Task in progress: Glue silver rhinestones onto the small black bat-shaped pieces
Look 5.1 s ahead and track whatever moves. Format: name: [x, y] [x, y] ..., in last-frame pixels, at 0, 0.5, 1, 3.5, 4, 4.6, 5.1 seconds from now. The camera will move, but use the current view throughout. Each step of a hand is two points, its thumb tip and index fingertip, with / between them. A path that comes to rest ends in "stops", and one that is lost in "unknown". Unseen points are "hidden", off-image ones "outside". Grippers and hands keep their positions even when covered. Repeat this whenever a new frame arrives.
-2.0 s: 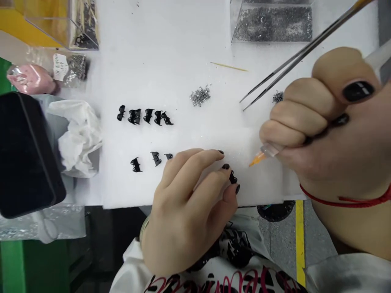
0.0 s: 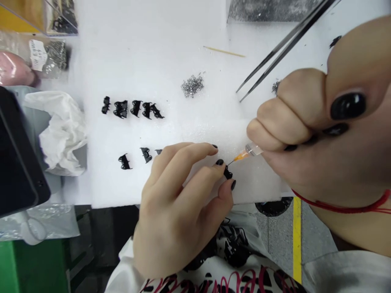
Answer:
glue syringe with orange needle: [273, 127] [293, 105] [318, 79] hidden [386, 81] hidden hidden
small black bat-shaped piece: [228, 173] [228, 172] [226, 173] [115, 171] stops
small black bat-shaped piece: hidden hidden hidden [336, 68] [307, 95] hidden hidden
left hand: [218, 172]/[227, 184] [216, 171]/[225, 177] [212, 173]/[223, 176] unknown

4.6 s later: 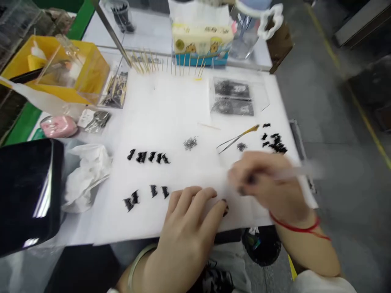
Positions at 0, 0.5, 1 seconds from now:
left hand: [215, 211]/[226, 206] [209, 206]/[225, 209] [205, 206]/[221, 212]
right hand: [256, 190]/[268, 206] [255, 183]/[254, 195] outside/[339, 155]

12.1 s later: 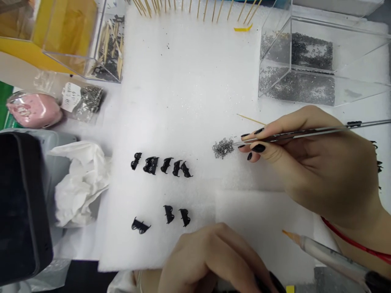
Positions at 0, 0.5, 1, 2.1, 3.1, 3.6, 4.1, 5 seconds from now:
metal tweezers with yellow end: [312, 133] [318, 151] [313, 138] [314, 134] [332, 132] [320, 133] [336, 156] [329, 170]
small black bat-shaped piece: hidden hidden hidden hidden hidden [263, 271] [256, 258] [257, 255]
right hand: [255, 142]/[258, 144] [261, 148]/[263, 157] [263, 150]/[264, 151] [258, 147]/[262, 146] [266, 196]/[271, 206] [261, 194]/[264, 200] [269, 193]/[284, 212] [261, 220]/[273, 237]

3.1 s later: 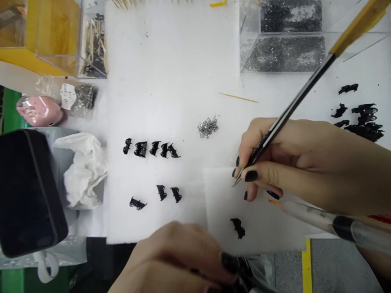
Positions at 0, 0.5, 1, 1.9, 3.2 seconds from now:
metal tweezers with yellow end: [305, 90] [296, 94] [304, 111] [300, 127] [305, 129]
small black bat-shaped piece: hidden [230, 225] [226, 215] [223, 211] [225, 209]
right hand: [250, 168]/[249, 172] [245, 166]/[243, 169] [247, 160]/[253, 170] [239, 186]/[246, 196] [247, 187]/[245, 195]

